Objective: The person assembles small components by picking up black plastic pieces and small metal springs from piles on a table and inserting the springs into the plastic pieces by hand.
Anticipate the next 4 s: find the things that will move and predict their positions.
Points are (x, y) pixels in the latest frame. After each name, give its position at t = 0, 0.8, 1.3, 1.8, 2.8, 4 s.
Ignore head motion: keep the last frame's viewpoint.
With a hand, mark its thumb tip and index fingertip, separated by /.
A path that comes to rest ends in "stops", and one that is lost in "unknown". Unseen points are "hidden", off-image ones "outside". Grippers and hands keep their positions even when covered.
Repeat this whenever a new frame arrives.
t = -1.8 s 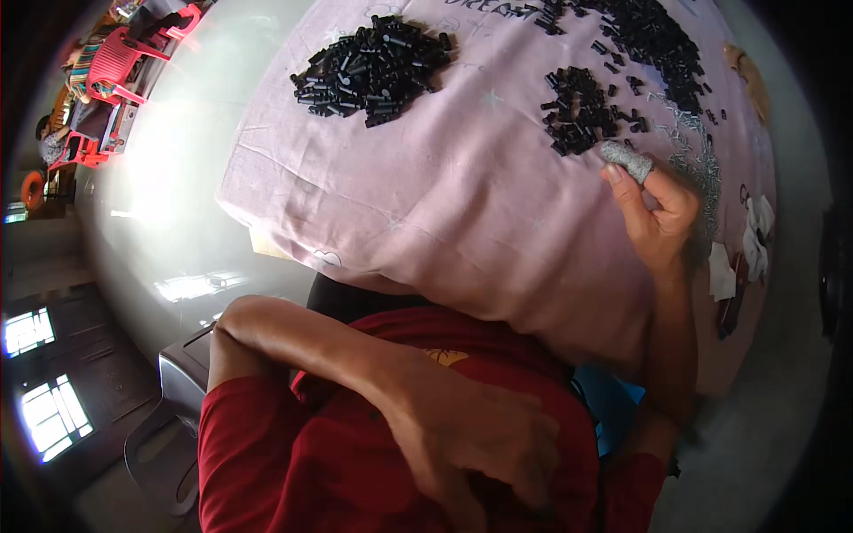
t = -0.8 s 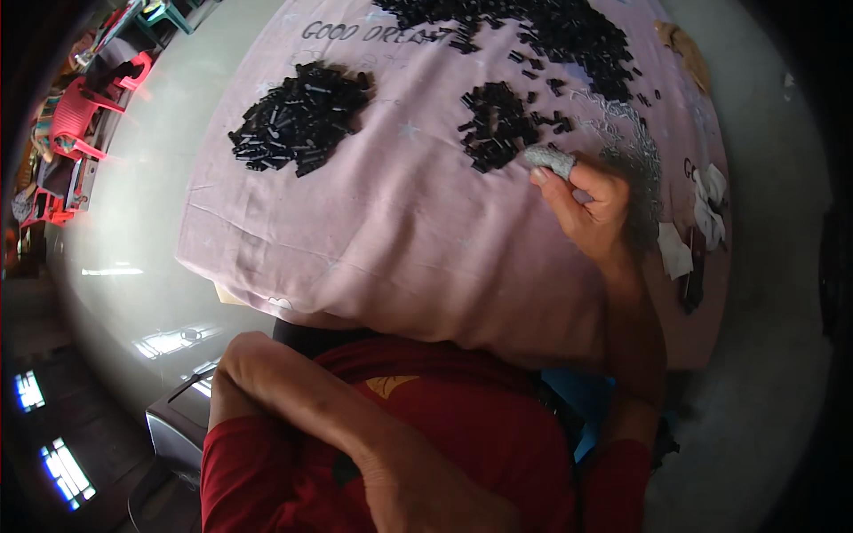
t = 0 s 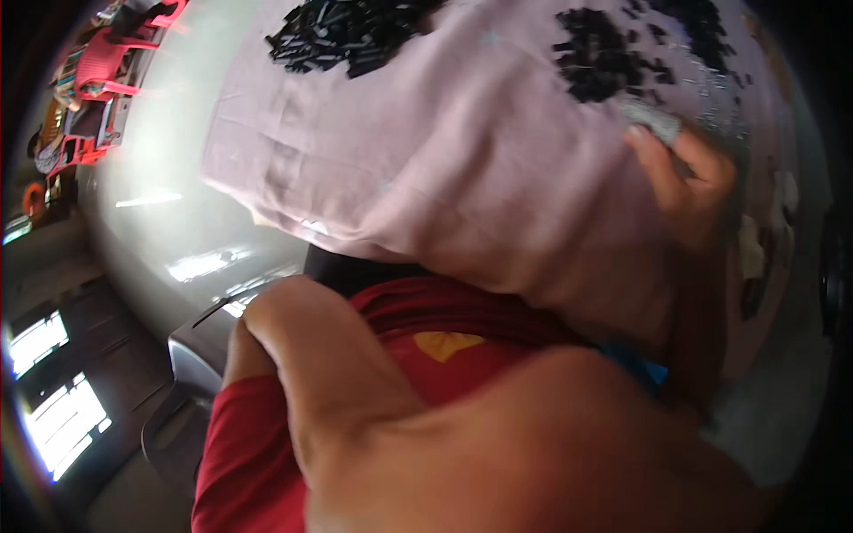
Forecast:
small black plastic piece: hidden hidden hidden hidden (657, 116) (624, 103)
left hand: (490, 472)/(511, 458) (549, 502)/(551, 474) (275, 519)/(369, 492) outside/(488, 485) (646, 105)/(654, 100) (622, 76)/(628, 92)
right hand: (652, 135)/(645, 117) (620, 132)/(649, 157) (641, 132)/(659, 148) (717, 107)/(715, 101) (712, 118)/(718, 124) (696, 99)/(690, 89)

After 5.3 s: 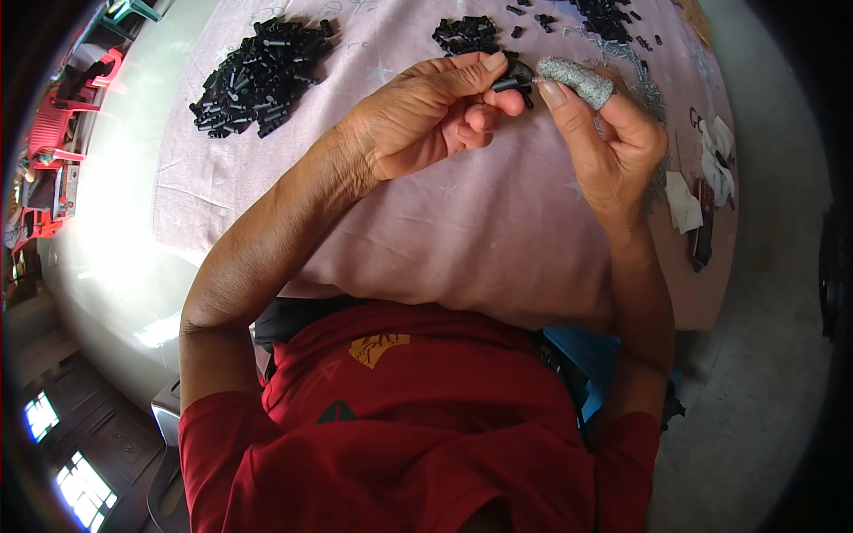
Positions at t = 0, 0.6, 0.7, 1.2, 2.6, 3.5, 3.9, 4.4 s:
small black plastic piece: (507, 84) (507, 84) (505, 79) (518, 79) (527, 91) (501, 67) (520, 85) (528, 102)
left hand: (492, 58)/(506, 75) (499, 66)/(512, 74) (491, 62)/(504, 69) (490, 64)/(509, 68) (503, 83)/(523, 89) (473, 53)/(498, 45) (503, 83)/(518, 81) (509, 106)/(522, 104)
right hand: (548, 90)/(550, 72) (547, 91)/(546, 78) (549, 91)/(549, 77) (548, 91)/(553, 74) (545, 92)/(550, 78) (565, 99)/(576, 94) (555, 105)/(558, 101) (541, 110)/(549, 98)

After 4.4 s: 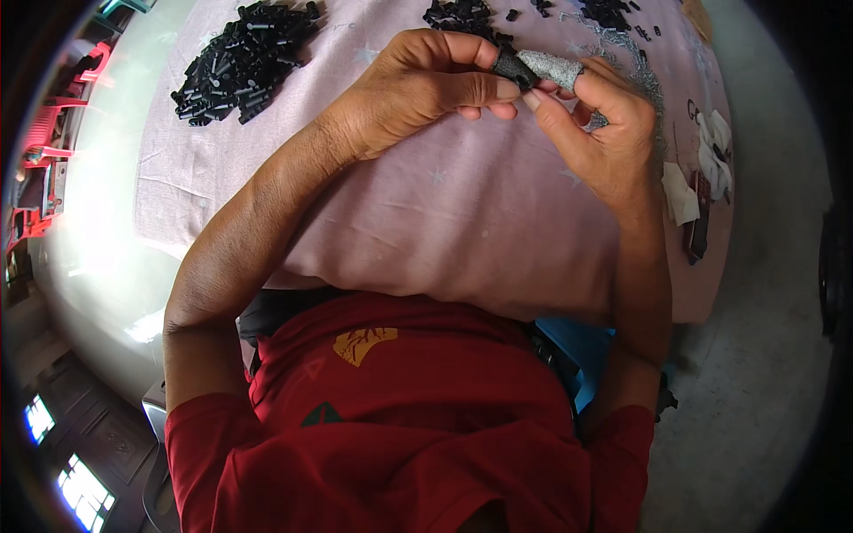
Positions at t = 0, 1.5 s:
right hand: (537, 93)/(546, 81) (561, 87)/(552, 56)

